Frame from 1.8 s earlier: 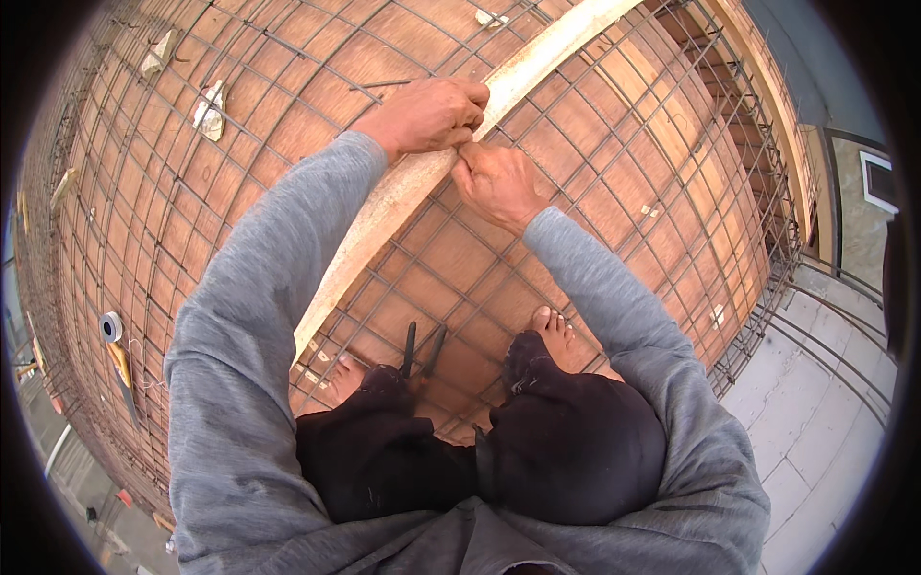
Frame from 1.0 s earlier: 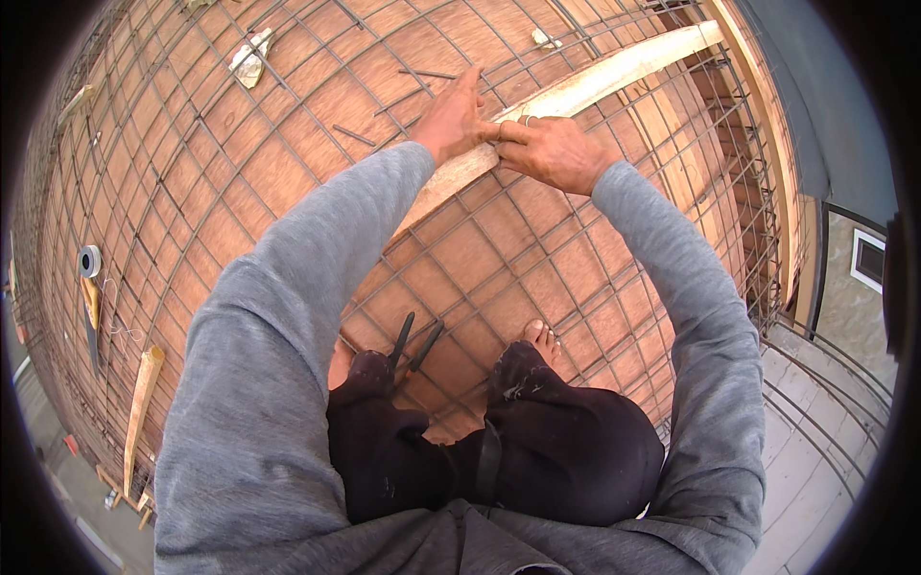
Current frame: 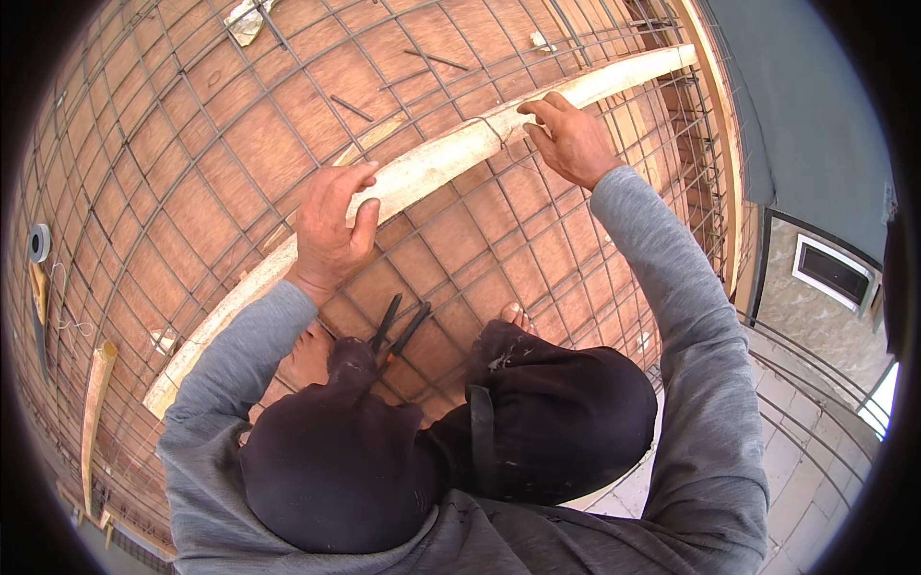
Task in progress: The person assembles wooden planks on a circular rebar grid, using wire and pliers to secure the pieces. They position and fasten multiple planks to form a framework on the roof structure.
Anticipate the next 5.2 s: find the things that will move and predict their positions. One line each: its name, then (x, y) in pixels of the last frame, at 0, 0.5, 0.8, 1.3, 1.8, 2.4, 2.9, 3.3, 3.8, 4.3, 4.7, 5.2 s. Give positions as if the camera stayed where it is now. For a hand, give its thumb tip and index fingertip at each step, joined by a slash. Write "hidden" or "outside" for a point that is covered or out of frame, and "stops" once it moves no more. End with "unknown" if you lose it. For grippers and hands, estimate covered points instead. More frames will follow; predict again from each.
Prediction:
black-handled steel pincers: (394, 333) (394, 333) (446, 339) (544, 228) (581, 150) (558, 127) (563, 141) (561, 138) (562, 145) (575, 191) (598, 149) (602, 145)
left hand: (375, 210)/(375, 171) (400, 331)/(400, 287) (435, 347)/(452, 325) (523, 365)/(551, 359) (434, 190)/(439, 139) (432, 185)/(444, 138) (432, 189)/(444, 138) (434, 199)/(433, 139) (434, 203)/(426, 147) (468, 196)/(464, 123) (594, 177)/(603, 157) (595, 171)/(610, 155)
right hand: (522, 132)/(522, 125) (500, 152)/(511, 143) (487, 229)/(483, 227) (540, 272)/(514, 217) (622, 163)/(609, 145) (590, 138)/(572, 104) (611, 147)/(593, 132) (604, 140)/(582, 134) (590, 150)/(595, 141) (583, 231)/(587, 215) (627, 167)/(635, 144) (624, 170)/(635, 149)

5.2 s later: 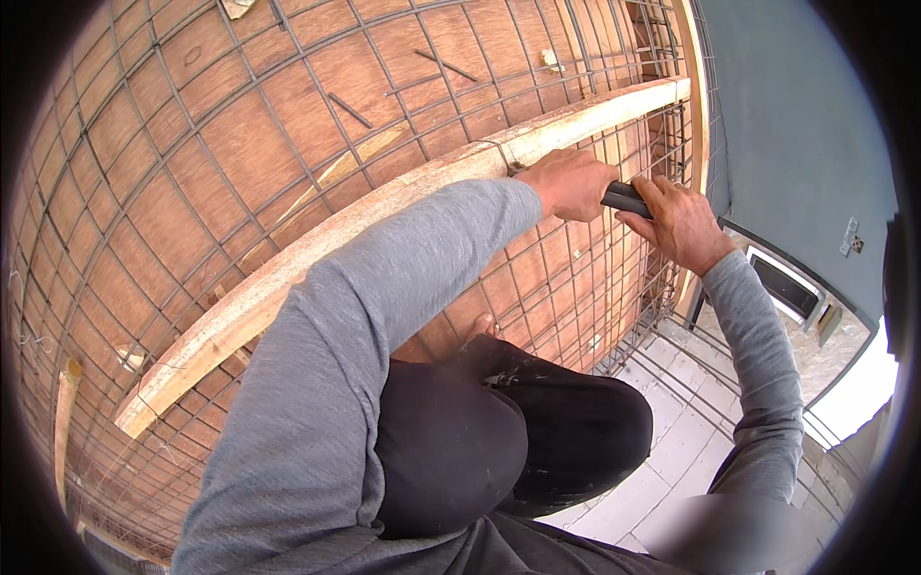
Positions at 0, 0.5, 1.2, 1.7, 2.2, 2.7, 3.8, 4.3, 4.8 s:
black-handled steel pincers: (607, 193) (603, 208) (584, 211) (592, 215) (604, 227) (591, 207) (758, 328) hidden hidden
left hand: (588, 206)/(605, 193) (596, 211)/(601, 197) (607, 219)/(602, 212) (597, 229)/(609, 214) (578, 220)/(590, 208) (552, 198)/(555, 182) (457, 567)/(451, 557) outside (297, 566)/(294, 553)
right hand: (621, 217)/(633, 196) (622, 230)/(635, 203) (612, 248)/(631, 232) (626, 252)/(637, 218) (619, 251)/(616, 224) (611, 234)/(597, 204) (780, 363)/(777, 354) unknown

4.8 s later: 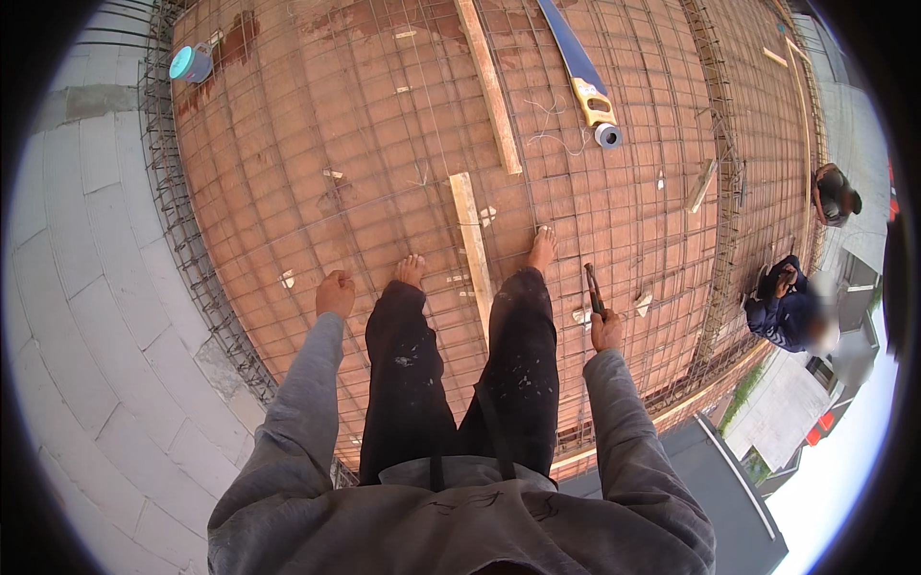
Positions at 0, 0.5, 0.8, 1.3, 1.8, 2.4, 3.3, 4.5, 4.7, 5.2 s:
black-handled steel pincers: (594, 293) (590, 252) stops
long weathered wooden plank: (481, 60) (505, 113) (510, 80) (490, 129) (357, 232) (505, 213) (575, 190) (570, 215) (573, 218) (561, 238)
left hand: (352, 276)/(350, 270) (517, 165)/(490, 158) (510, 161)/(497, 155) (477, 364)/(450, 340) (416, 504)/(394, 492) (318, 419)/(305, 404) (294, 400)/(285, 385) (310, 443)/(277, 405) (376, 403)/(343, 354) (411, 380)/(390, 351)
right hand: (593, 315)/(597, 316) (580, 279)/(588, 272) (587, 263)/(594, 255) (476, 105)/(457, 117) (349, 246)/(356, 231) (374, 362)/(378, 328) (456, 269)/(454, 249) (515, 250)/(499, 236) (525, 252)/(506, 234) (561, 311)/(566, 301)

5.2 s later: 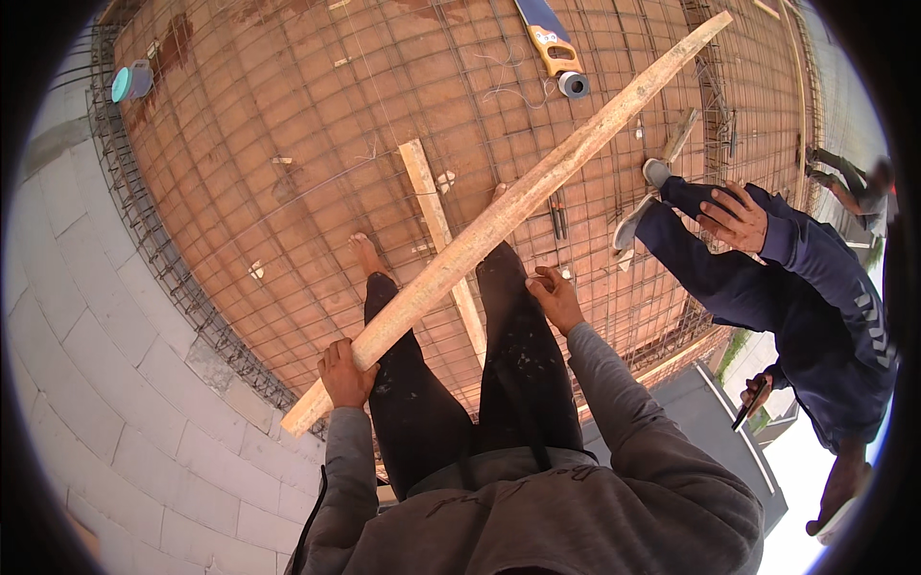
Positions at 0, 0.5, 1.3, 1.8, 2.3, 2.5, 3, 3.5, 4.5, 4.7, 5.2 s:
long weathered wooden plank: (504, 216) (480, 219) (473, 229) (468, 227) (476, 214) (471, 205) (474, 213) (449, 191) (449, 196) (449, 185) (457, 177)
left hand: (376, 365)/(350, 339) (370, 342)/(349, 314) (380, 333)/(362, 306) (375, 327)/(358, 301) (375, 323)/(358, 299) (370, 313)/(353, 290) (374, 310)/(359, 288) (351, 292)/(335, 269) (355, 290)/(340, 264) (352, 275)/(340, 252) (356, 264)/(343, 245)

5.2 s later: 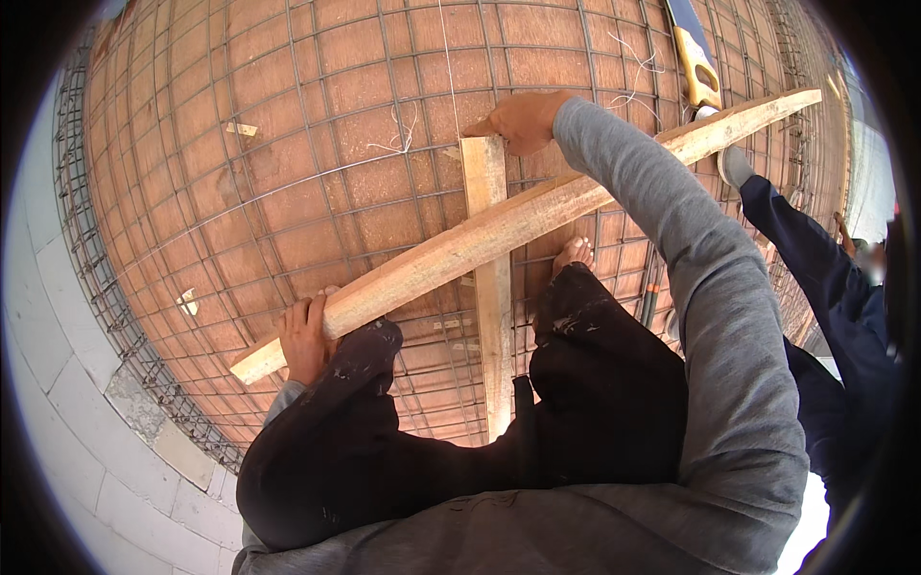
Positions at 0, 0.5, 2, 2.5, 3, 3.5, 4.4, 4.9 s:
long weathered wooden plank: (530, 216) (524, 205) (442, 198) (340, 200) (369, 201) (312, 218) (321, 227) (399, 219)
left hand: (340, 327)/(322, 293) (336, 312)/(319, 288) (244, 311)/(222, 282) (178, 297)/(149, 306) (214, 268)/(213, 272) (142, 285)/(148, 288) (146, 274)/(159, 271) (144, 278)/(160, 274)
right hand: (520, 136)/(468, 126) (521, 130)/(470, 122) (588, 175)/(567, 132) (512, 168)/(489, 128) (607, 161)/(597, 120) (540, 185)/(527, 151) (468, 221)/(464, 184) (508, 224)/(493, 177)

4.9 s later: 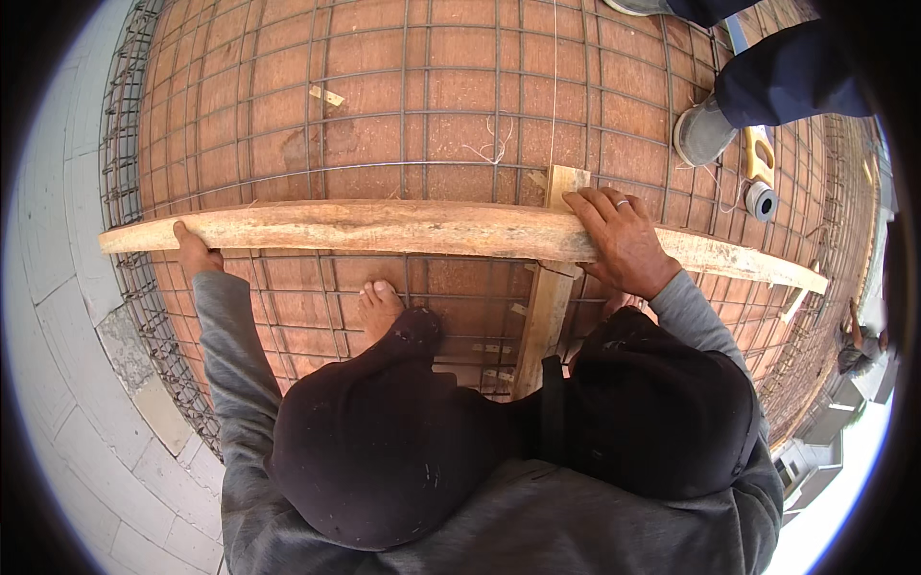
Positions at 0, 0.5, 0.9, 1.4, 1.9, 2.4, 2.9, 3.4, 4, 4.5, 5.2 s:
long weathered wooden plank: (468, 230) (480, 202) (366, 211) (370, 222) (479, 227) (507, 204) (546, 207) (560, 213) (607, 214) (582, 219) (572, 212)
hand saw with yellow handle: (757, 141) (757, 141) (757, 141) (757, 141) (757, 141) (757, 141) (757, 141) (757, 141) (757, 141) (747, 123) (804, 250)
left hand: (176, 221)/(193, 223) (167, 199)/(183, 201) (174, 212)/(186, 217) (158, 217)/(178, 224) (152, 219)/(168, 223) (158, 189)/(142, 211) (521, 221)/(541, 179) (514, 217)/(533, 181) (510, 211)/(529, 175) (499, 215)/(520, 177) (510, 208)/(530, 180)
right hand: (576, 259)/(575, 209) (604, 243)/(605, 190) (608, 241)/(601, 190) (574, 248)/(563, 198) (599, 250)/(591, 197) (592, 231)/(590, 179) (584, 233)/(582, 182) (573, 235)/(572, 184) (626, 194)/(638, 156) (736, 172)/(750, 155) (806, 427)/(793, 395)

